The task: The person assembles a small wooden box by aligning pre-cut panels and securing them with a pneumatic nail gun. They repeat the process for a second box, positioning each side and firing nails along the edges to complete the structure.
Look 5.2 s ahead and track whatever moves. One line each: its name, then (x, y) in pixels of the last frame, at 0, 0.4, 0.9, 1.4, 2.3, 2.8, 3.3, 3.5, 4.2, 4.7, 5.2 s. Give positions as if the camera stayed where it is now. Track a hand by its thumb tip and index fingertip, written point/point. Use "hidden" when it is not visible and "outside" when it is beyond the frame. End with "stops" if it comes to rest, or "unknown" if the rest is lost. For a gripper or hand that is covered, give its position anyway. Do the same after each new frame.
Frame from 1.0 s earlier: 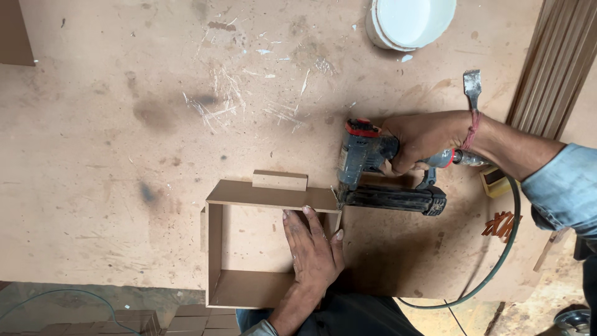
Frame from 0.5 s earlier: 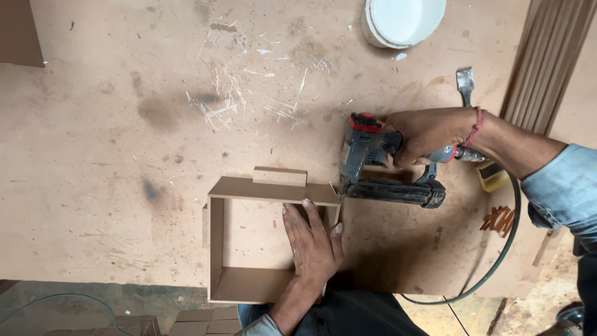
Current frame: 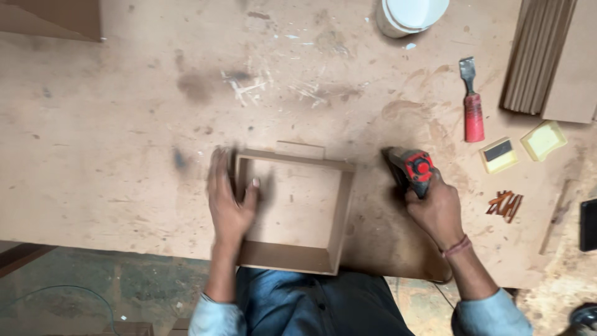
gray and red pneumatic nail gun: (413, 171) (405, 184) (400, 150) (273, 105) (270, 109) (274, 113) (269, 96) (277, 103) (166, 174) (194, 170) (189, 169)
left hand: (259, 182)/(230, 154) (251, 173)/(244, 149) (244, 165)/(233, 144) (238, 156)/(239, 150) (250, 164)/(220, 150) (244, 161)/(205, 139) (218, 152)/(216, 135) (228, 157)/(240, 148) (146, 166)/(136, 132) (166, 156)/(174, 132) (163, 154)/(170, 131)
right hand: (412, 186)/(423, 172) (401, 203)/(427, 181) (402, 171)/(410, 170) (286, 114)/(282, 110) (286, 117)/(282, 114) (294, 118)/(285, 118) (285, 103)/(281, 105) (283, 100)/(285, 113) (143, 214)/(168, 203) (164, 194)/(207, 173) (160, 195)/(204, 174)

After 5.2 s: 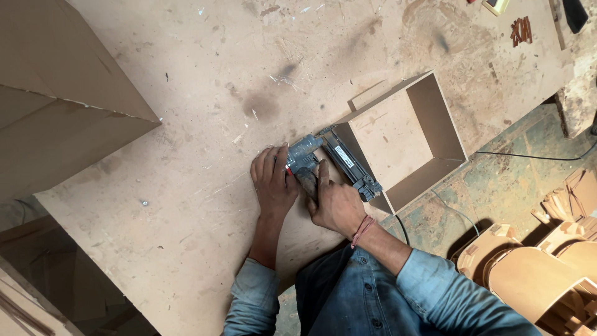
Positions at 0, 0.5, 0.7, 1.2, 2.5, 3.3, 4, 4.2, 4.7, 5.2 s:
gray and red pneumatic nail gun: (319, 164) (322, 165) (325, 166) (333, 175) (542, 300) (387, 249) (389, 247) (392, 249) (399, 253) (405, 255)
left hand: (287, 171)/(285, 145) (289, 174)/(287, 148) (291, 175)/(289, 149) (300, 186)/(287, 165) (389, 212)/(411, 186) (385, 211)/(419, 203) (382, 209)/(419, 203) (383, 208)/(416, 202) (397, 215)/(415, 207) (409, 216)/(413, 207)
right hand: (312, 203)/(330, 160) (315, 207)/(334, 163) (319, 210)/(338, 164) (331, 221)/(352, 173) (515, 311)/(543, 299) (382, 257)/(378, 245) (381, 256)/(380, 246) (383, 260)/(381, 249) (389, 265)/(388, 252) (395, 269)/(393, 255)

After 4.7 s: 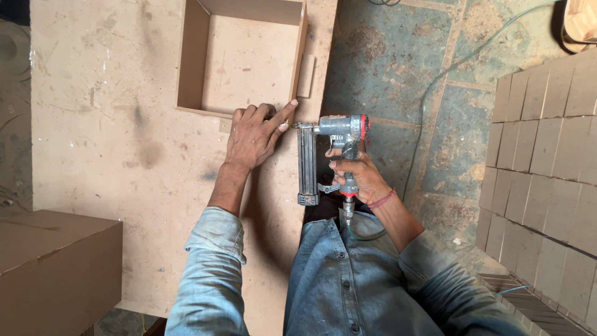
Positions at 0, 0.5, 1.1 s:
left hand: (284, 124)/(293, 101) (283, 119)/(291, 103) (275, 115)/(286, 97)

